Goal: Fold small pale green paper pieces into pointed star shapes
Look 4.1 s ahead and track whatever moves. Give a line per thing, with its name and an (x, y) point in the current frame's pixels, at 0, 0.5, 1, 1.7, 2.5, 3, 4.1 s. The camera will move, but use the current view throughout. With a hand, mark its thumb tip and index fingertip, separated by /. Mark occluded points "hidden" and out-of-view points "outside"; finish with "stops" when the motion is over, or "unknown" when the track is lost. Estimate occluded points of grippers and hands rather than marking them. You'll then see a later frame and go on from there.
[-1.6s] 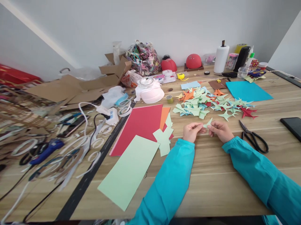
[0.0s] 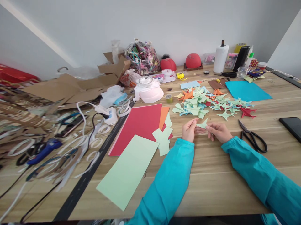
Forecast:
left hand: (197, 120)/(199, 118) (205, 126)/(202, 120) (201, 123)/(198, 120) (203, 125)/(196, 116) (204, 127)/(196, 116) stops

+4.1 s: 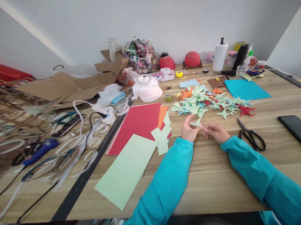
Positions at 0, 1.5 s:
right hand: (203, 129)/(204, 132) (209, 121)/(209, 127)

